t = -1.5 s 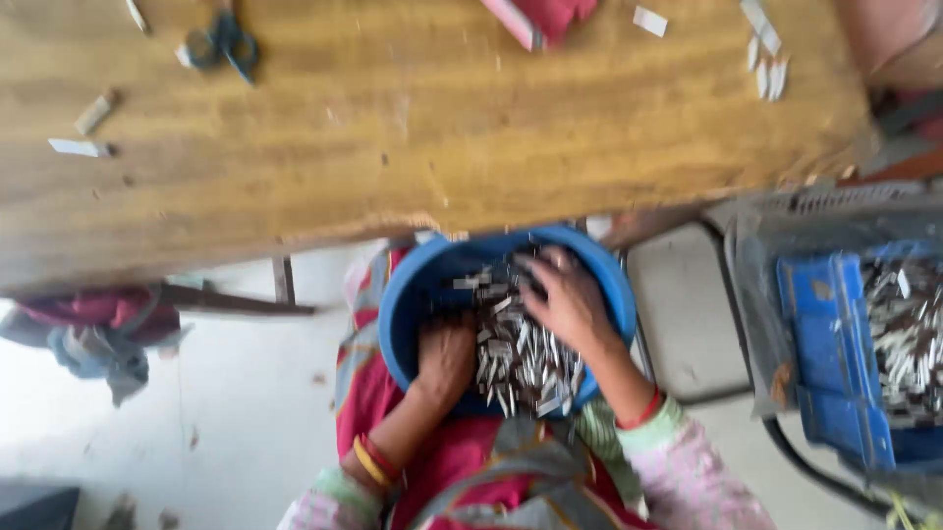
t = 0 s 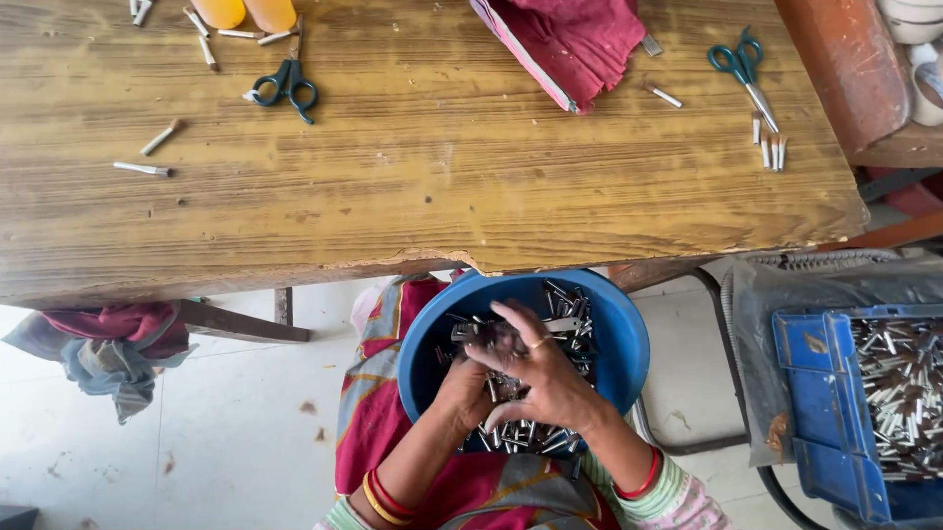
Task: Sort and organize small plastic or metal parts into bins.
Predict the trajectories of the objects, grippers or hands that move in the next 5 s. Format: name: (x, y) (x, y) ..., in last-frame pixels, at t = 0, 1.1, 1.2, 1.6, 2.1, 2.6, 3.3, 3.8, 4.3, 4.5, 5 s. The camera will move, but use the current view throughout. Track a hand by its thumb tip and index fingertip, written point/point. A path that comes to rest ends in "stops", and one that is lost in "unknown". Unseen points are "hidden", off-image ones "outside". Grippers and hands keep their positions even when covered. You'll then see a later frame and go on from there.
grey metal comb: (516, 328) (516, 328) (516, 328) (516, 328) (516, 328) (516, 328) (516, 328) (516, 328) (516, 328) (516, 328) (523, 305)
bunch of small metal-ferruled brush heads: (498, 377) (508, 376) (495, 368) (523, 359) (537, 330) (522, 390) (507, 378) (522, 381) (534, 356) (511, 397) (464, 350)
left hand: (496, 344)/(505, 333) (515, 367)/(515, 331) (514, 378)/(520, 338) (510, 390)/(511, 357) (496, 387)/(518, 353) (539, 414)/(521, 324) (517, 376)/(514, 338) (527, 416)/(512, 321) (490, 401)/(510, 365) (534, 426)/(526, 345) (487, 356)/(488, 335)
right hand: (498, 392)/(483, 341) (492, 404)/(480, 340) (491, 407)/(472, 340) (522, 346)/(537, 354) (552, 310)/(550, 320) (511, 363)/(529, 374) (494, 424)/(489, 332) (501, 405)/(521, 381) (546, 327)/(549, 335) (503, 388)/(524, 388) (533, 342)/(534, 311)

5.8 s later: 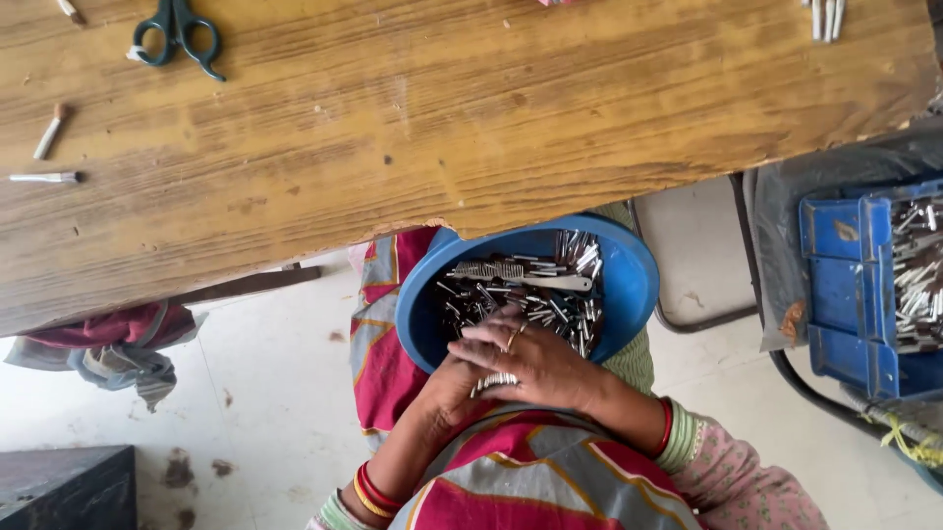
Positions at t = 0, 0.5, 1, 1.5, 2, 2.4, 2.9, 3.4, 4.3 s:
grey metal comb: (519, 275) (519, 285) (512, 307) (504, 303) (502, 304) (512, 309) (507, 301) (506, 296) (495, 301)
bunch of small metal-ferruled brush heads: (495, 375) (466, 351) (470, 338) (489, 357) (484, 341) (482, 343) (499, 344) (491, 342) (502, 347)
left hand: (507, 358)/(511, 315) (473, 328)/(470, 296) (484, 332)/(473, 284) (508, 360)/(455, 271) (506, 352)/(450, 271) (512, 343)/(456, 268) (522, 354)/(473, 266) (514, 349)/(459, 267) (493, 325)/(497, 304)
right hand: (484, 396)/(453, 345) (518, 296)/(516, 280) (524, 318)/(518, 306) (534, 318)/(512, 307) (528, 314)/(514, 308) (531, 307)/(520, 300) (529, 303)/(520, 298) (530, 304)/(514, 297) (503, 378)/(474, 338)

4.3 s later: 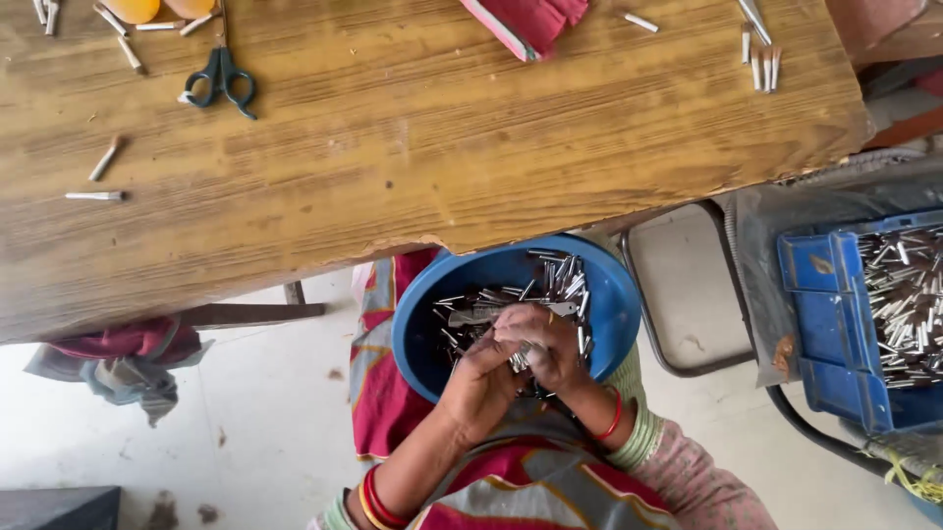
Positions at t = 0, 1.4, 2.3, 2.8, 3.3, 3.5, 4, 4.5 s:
grey metal comb: (510, 312) (522, 346) (525, 330) (525, 345) (532, 321) (523, 319) (527, 320) (513, 320)
bunch of small metal-ferruled brush heads: (514, 353) (477, 349) (504, 351) (487, 342) (494, 348) (509, 353) (501, 381) (489, 377)
left hand: (506, 334)/(511, 316) (511, 356)/(470, 284) (520, 358)/(479, 285) (520, 353)/(473, 277) (523, 358)/(483, 279) (534, 372)/(493, 290) (493, 362)/(502, 348) (497, 365)/(502, 341)
right hand: (514, 380)/(489, 341) (542, 332)/(531, 328) (546, 325)/(534, 321) (548, 324)/(533, 323) (550, 318)/(541, 313) (545, 320)/(533, 315) (496, 416)/(475, 340) (509, 342)/(508, 316)

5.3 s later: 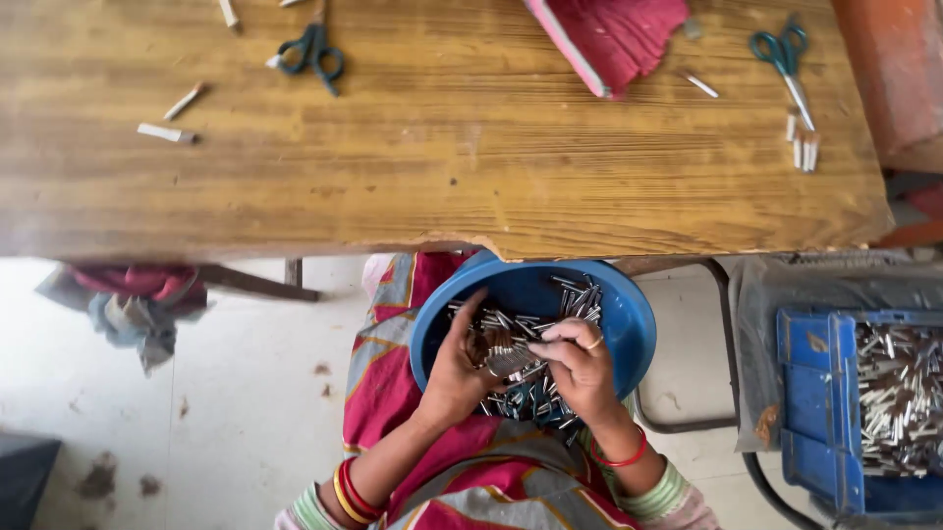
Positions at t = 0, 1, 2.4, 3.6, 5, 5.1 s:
grey metal comb: (526, 355) (528, 324) (527, 312) (518, 332) (518, 322) (533, 348)
bunch of small metal-ferruled brush heads: (494, 350) (509, 349) (520, 372) (504, 367) (508, 351) (500, 347)
left hand: (523, 368)/(491, 291) (533, 364)/(502, 280) (515, 355)/(521, 338) (518, 372)/(490, 294) (528, 370)/(499, 286) (526, 364)/(488, 279)
right hand: (547, 340)/(536, 337) (551, 326)/(540, 318) (520, 397)/(496, 349) (544, 342)/(523, 333) (540, 330)/(530, 322) (546, 335)/(539, 328)

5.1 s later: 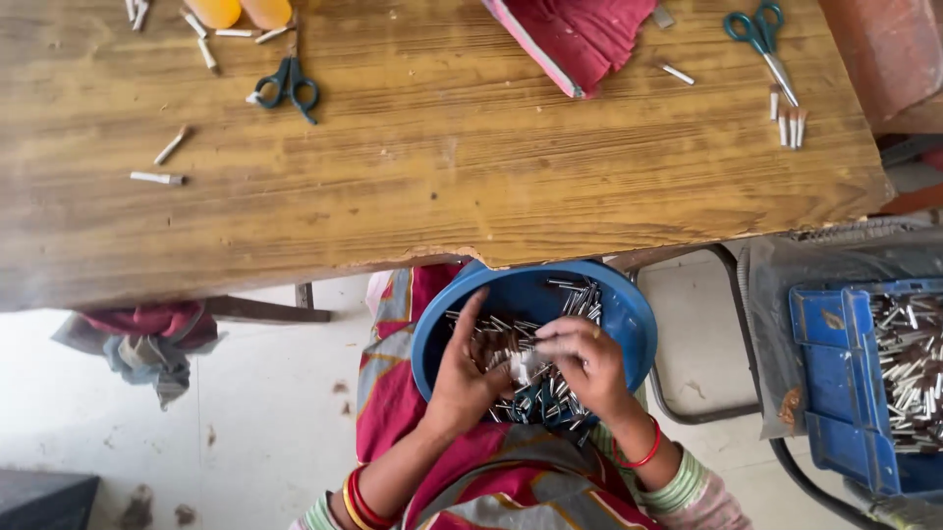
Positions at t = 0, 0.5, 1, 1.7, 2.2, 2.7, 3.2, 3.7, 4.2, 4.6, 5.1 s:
bunch of small metal-ferruled brush heads: (502, 355) (567, 405) hidden hidden hidden hidden hidden hidden hidden hidden hidden
bunch of small metal-ferruled brush heads: hidden hidden hidden (461, 337) (510, 356) (504, 372) (509, 354) (505, 374) (507, 355) (500, 370) (508, 369)
left hand: (529, 371)/(489, 288) (592, 395)/(594, 375) (820, 411)/(842, 330) (477, 354)/(475, 341) (513, 361)/(511, 332) (515, 347)/(524, 337) (522, 368)/(512, 315) (520, 363)/(528, 335) (517, 365)/(486, 294) (515, 342)/(513, 319) (526, 379)/(501, 305)
right hand: (549, 341)/(541, 335) (561, 347)/(557, 353) (528, 296)/(524, 314) (544, 327)/(511, 296) (498, 377)/(501, 328) (493, 401)/(479, 338) (509, 358)/(504, 334) (492, 399)/(487, 318) (495, 384)/(481, 335) (484, 392)/(479, 331) (495, 394)/(483, 332)

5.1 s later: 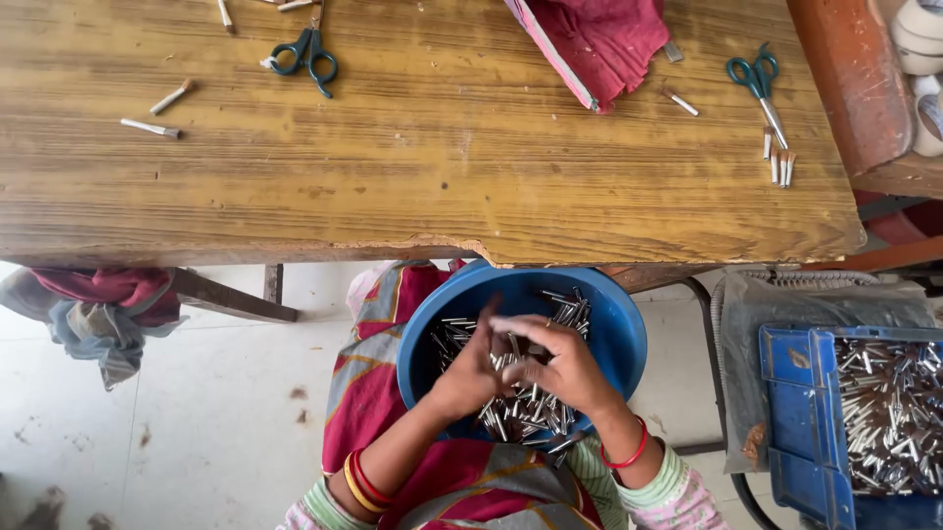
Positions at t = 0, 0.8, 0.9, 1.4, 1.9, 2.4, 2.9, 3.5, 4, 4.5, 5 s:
grey metal comb: hidden hidden hidden hidden hidden hidden (543, 346) (518, 335) (519, 369) (515, 336) (514, 330)
bunch of small metal-ferruled brush heads: (507, 359) (523, 358) (524, 364) (553, 333) (507, 386) (474, 325) (497, 418) (474, 374) (482, 362) (494, 354) (507, 359)
left hand: (521, 372)/(501, 300) (522, 389)/(518, 293) (527, 391)/(531, 303) (483, 378)/(508, 331) (516, 409)/(520, 318) (486, 337)/(490, 321) (505, 405)/(508, 372) (485, 358)/(486, 328) (511, 373)/(484, 297) (512, 367)/(481, 284) (527, 378)/(489, 291)
right hand: (496, 380)/(492, 316) (500, 378)/(519, 349) (507, 361)/(529, 357) (567, 295)/(558, 308) (505, 380)/(524, 387) (536, 354)/(538, 336) (482, 441)/(474, 368) (524, 347)/(519, 334) (529, 355)/(520, 347) (536, 341)/(523, 334) (533, 342)/(522, 330)

